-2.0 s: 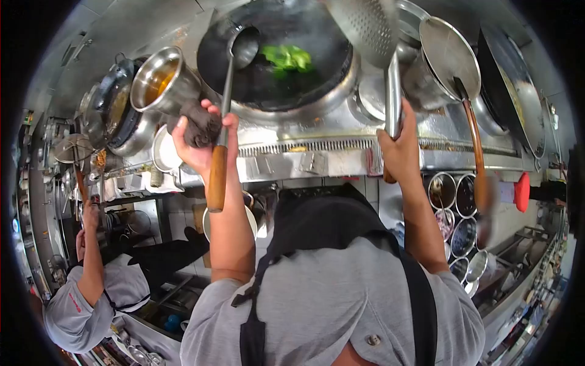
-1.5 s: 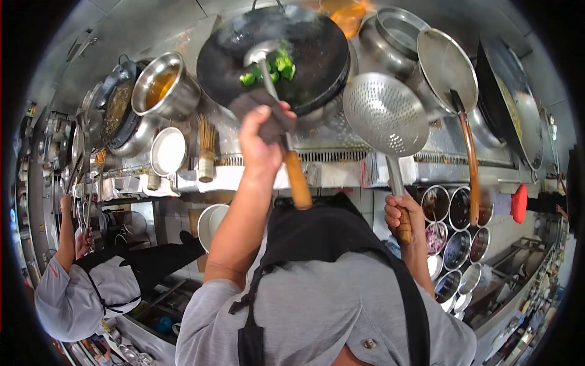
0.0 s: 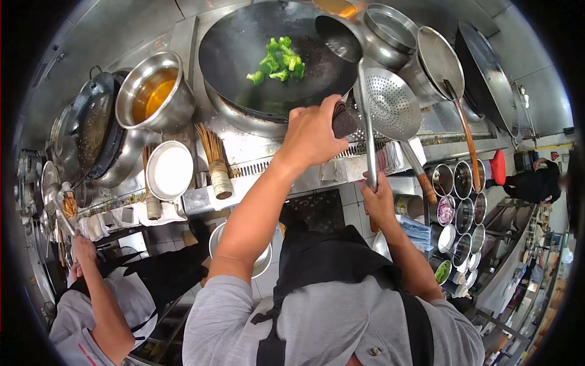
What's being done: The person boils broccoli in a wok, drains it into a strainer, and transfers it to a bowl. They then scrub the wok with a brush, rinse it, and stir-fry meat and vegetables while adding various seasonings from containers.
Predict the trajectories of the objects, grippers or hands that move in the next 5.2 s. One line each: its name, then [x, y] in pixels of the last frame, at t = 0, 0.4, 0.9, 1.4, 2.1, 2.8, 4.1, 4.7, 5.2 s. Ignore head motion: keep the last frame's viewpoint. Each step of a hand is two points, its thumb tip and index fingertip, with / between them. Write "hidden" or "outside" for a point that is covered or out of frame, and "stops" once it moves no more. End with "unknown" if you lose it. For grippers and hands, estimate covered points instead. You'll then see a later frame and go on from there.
large black wok: [279, 59] [302, 84] [306, 132] [305, 131] [302, 74] [285, 58] stops
long steel ladle with wooden grip: [365, 105] [477, 170] [478, 275] [470, 279] [491, 260] [379, 69] [209, 171] [208, 179] [205, 184]
dark folded cloth: [344, 121] [354, 199] [347, 254] [347, 255] [342, 177] [322, 126] [182, 202] [182, 202] [192, 211]
broccoli florets: [279, 62] [295, 88] [290, 131] [292, 132] [288, 87] [284, 65] stops
left hand: [340, 138]/[336, 98] [354, 210]/[361, 172] [344, 264]/[349, 239] [343, 264]/[351, 240] [344, 194]/[350, 145] [328, 144]/[319, 97] [172, 198]/[174, 196] [171, 198]/[173, 195] [178, 208]/[184, 204]
right hand: [362, 184]/[365, 175] [432, 233]/[437, 222] [450, 296]/[455, 290] [450, 291]/[452, 287] [470, 293]/[472, 280] [365, 164]/[368, 147] [274, 198]/[256, 174] [274, 211]/[258, 185] [276, 204]/[253, 199]

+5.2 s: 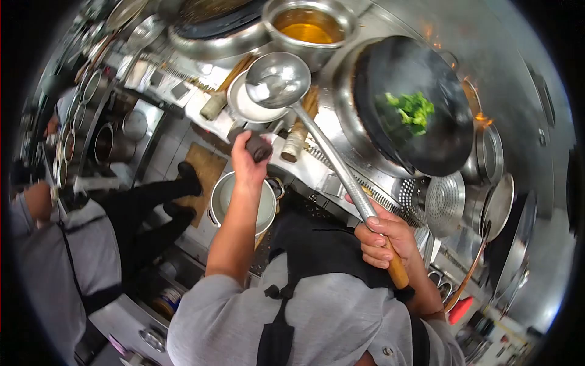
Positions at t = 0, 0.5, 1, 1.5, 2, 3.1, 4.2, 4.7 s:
large black wok: [420, 106] [420, 106] [420, 106] [420, 106] [420, 106] [423, 106] [421, 128] [423, 125]
long steel ladle with wooden grip: [324, 148] [462, 207] [471, 194] [457, 180] [441, 171] [437, 183] stops
dark folded cloth: [254, 145] [341, 219] [361, 238] [353, 227] [361, 218] [399, 169] [393, 212] [399, 205]
broccoli florets: [412, 111] [412, 111] [412, 111] [412, 111] [412, 111] [403, 120] [401, 122] [404, 119]
left hand: [247, 132]/[251, 133] [340, 210]/[348, 209] [361, 233]/[368, 231] [356, 223]/[360, 222] [365, 212]/[369, 213] [411, 155]/[409, 158] [404, 198]/[401, 197] [411, 188]/[409, 188]
right hand: [372, 219]/[350, 196] [455, 252]/[451, 234] [468, 226]/[465, 213] [440, 219]/[440, 201] [428, 212]/[434, 190] [411, 232]/[426, 204] [421, 230]/[438, 204] [424, 233]/[439, 207]

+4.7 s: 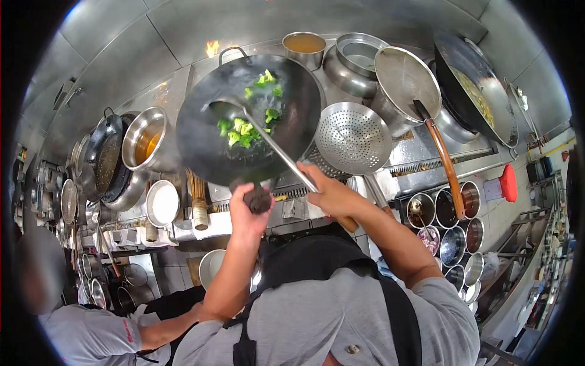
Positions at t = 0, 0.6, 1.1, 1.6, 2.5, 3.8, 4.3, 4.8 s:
large black wok: [249, 120] [245, 109] [248, 116] [249, 133] [247, 116] [255, 133] [251, 118] [247, 123]
long steel ladle with wooden grip: [276, 148] [291, 161] [299, 160] [292, 133] [299, 152] [294, 131] [291, 130] [339, 107]
dark folded cloth: [256, 198] [255, 176] [256, 187] [264, 225] [255, 186] [268, 226] [267, 189] [269, 202]
broccoli florets: [245, 128] [248, 123] [255, 124] [236, 80] [243, 121] [241, 78] [236, 99] [229, 84]
left hand: [249, 180]/[254, 179] [247, 162]/[249, 163] [248, 172]/[251, 174] [261, 211]/[262, 204] [247, 166]/[251, 170] [263, 210]/[265, 204] [258, 174]/[256, 172] [267, 192]/[261, 184]
right hand: [311, 192]/[302, 161] [338, 216]/[327, 183] [369, 220]/[352, 182] [340, 179]/[324, 144] [363, 187]/[339, 154] [337, 167]/[322, 137] [346, 169]/[328, 140] [363, 159]/[362, 129]

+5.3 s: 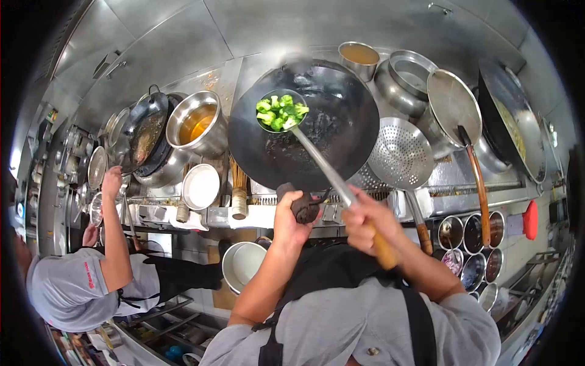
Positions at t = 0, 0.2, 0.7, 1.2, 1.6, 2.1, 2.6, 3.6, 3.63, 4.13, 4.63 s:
large black wok: [304, 128] [301, 130] [304, 146] [314, 202] [300, 200] [300, 200] [300, 200] [300, 200] [300, 200] [303, 182] [306, 108]
long steel ladle with wooden grip: [323, 165] [332, 165] [382, 187] [355, 264] [286, 341] outside outside [309, 304] [321, 281] [387, 191] [412, 55]
dark folded cloth: [303, 207] [297, 203] [298, 234] [309, 291] [291, 359] outside outside [302, 342] [308, 335] [300, 297] [322, 175]
broccoli florets: [281, 112] [291, 119] [351, 123] [288, 230] [239, 356] outside outside hidden hidden hidden hidden
left hand: [298, 190]/[304, 191] [294, 189]/[299, 190] [294, 224]/[301, 223] [302, 286]/[311, 280] [287, 359]/[290, 348] outside outside [309, 349]/[291, 327] [314, 344]/[299, 322] [299, 310]/[311, 274] [325, 191]/[322, 154]
right hand: [350, 202]/[341, 197] [361, 199]/[347, 185] [402, 257]/[396, 229] [402, 312]/[384, 286] [338, 353]/[321, 342] outside outside [359, 365]/[357, 331] [362, 353]/[362, 320] [383, 278]/[389, 260] [409, 101]/[414, 82]

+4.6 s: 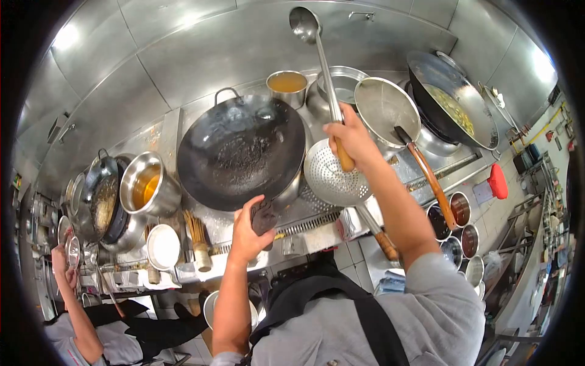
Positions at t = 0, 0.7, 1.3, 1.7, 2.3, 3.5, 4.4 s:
long steel ladle with wooden grip: [326, 78] [353, 52] [338, 77] [311, 151] [350, 94] [267, 169] [346, 87]
right hand: [330, 126]/[334, 104] [352, 85]/[352, 85] [337, 80]/[339, 84] [339, 188]/[321, 181] [338, 102]/[340, 104] [278, 185]/[272, 184] [349, 86]/[351, 89]

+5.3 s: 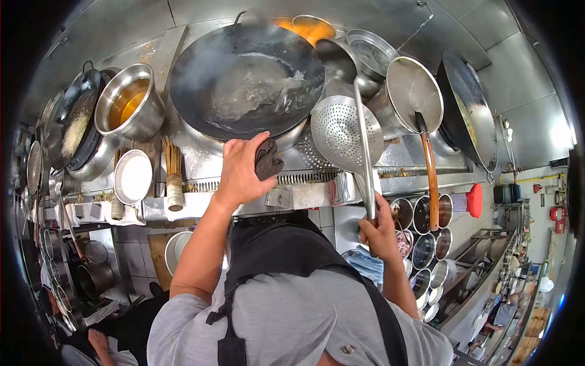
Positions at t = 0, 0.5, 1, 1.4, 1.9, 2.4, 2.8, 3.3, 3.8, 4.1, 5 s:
long steel ladle with wooden grip: [362, 130] [347, 171] stops
dark folded cloth: [267, 159] [222, 214] [193, 261] [191, 253] [222, 201] [275, 160] [274, 161] [275, 155] [278, 156] [277, 156] [271, 158]
bamboo wok brush: [173, 174] [173, 174] [169, 174] [184, 170] [274, 104] [235, 66] [231, 60] [251, 102] [242, 112] [211, 74] [254, 35]
left hand: [270, 174]/[267, 133] [224, 215]/[227, 195] [192, 261]/[196, 246] [190, 252]/[194, 239] [233, 208]/[223, 178] [275, 173]/[269, 131] [278, 176]/[270, 133] [275, 174]/[273, 129] [276, 172]/[277, 128] [278, 171]/[277, 128] [273, 173]/[268, 130]
right hand: [361, 223]/[372, 195] [327, 225]/[332, 200] [158, 200]/[165, 183] [191, 186]/[186, 170] [296, 126]/[288, 106] [239, 69]/[243, 65] [234, 64]/[235, 56] [265, 103]/[261, 92] [257, 102]/[251, 98] [223, 78]/[227, 75] [264, 45]/[268, 45]

